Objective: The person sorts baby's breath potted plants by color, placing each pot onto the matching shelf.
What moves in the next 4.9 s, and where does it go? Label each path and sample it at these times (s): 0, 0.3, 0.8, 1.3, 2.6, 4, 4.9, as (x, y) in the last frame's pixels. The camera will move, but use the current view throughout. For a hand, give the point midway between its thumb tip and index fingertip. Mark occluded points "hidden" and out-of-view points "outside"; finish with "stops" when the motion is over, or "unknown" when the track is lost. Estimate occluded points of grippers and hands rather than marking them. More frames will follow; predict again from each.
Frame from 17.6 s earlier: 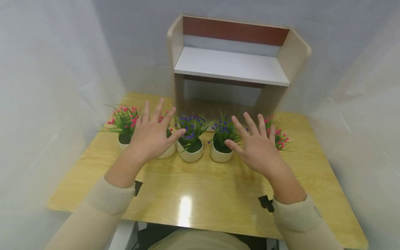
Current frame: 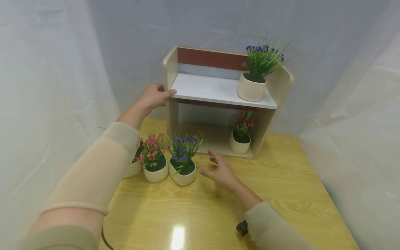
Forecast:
purple-flowered plant in cream pot: (183, 162) (183, 162) (183, 162) (183, 162) (189, 158) (201, 132) (209, 106)
right hand: (199, 159) (192, 166) (185, 168) (182, 167) (188, 163) (199, 141) (206, 116)

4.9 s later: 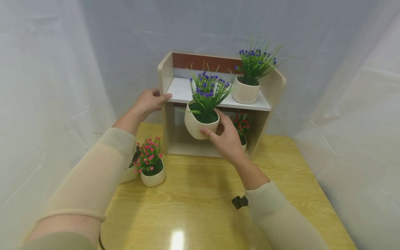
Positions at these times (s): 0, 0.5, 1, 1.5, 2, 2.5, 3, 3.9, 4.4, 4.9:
purple-flowered plant in cream pot: (204, 109) (203, 90) (204, 82) (204, 78) (203, 75) stops
right hand: (201, 119) (200, 100) (200, 92) (199, 89) (199, 86) (198, 85) (198, 86) (212, 84) (251, 89) (277, 89)

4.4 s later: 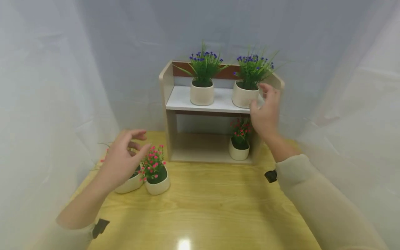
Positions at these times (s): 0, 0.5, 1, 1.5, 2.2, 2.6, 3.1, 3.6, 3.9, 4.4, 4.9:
pink-flowered plant in cream pot: (156, 172) (156, 172) (156, 172) (156, 172) (157, 170) (159, 166) (159, 166) (162, 166) (164, 168) (175, 166) (184, 162)
left hand: (147, 138) (149, 187) (145, 193) (144, 188) (150, 184) (154, 175) (158, 170) (158, 169) (160, 169) (168, 169) (180, 166)
right hand: (250, 94) (276, 93) (259, 101) stops

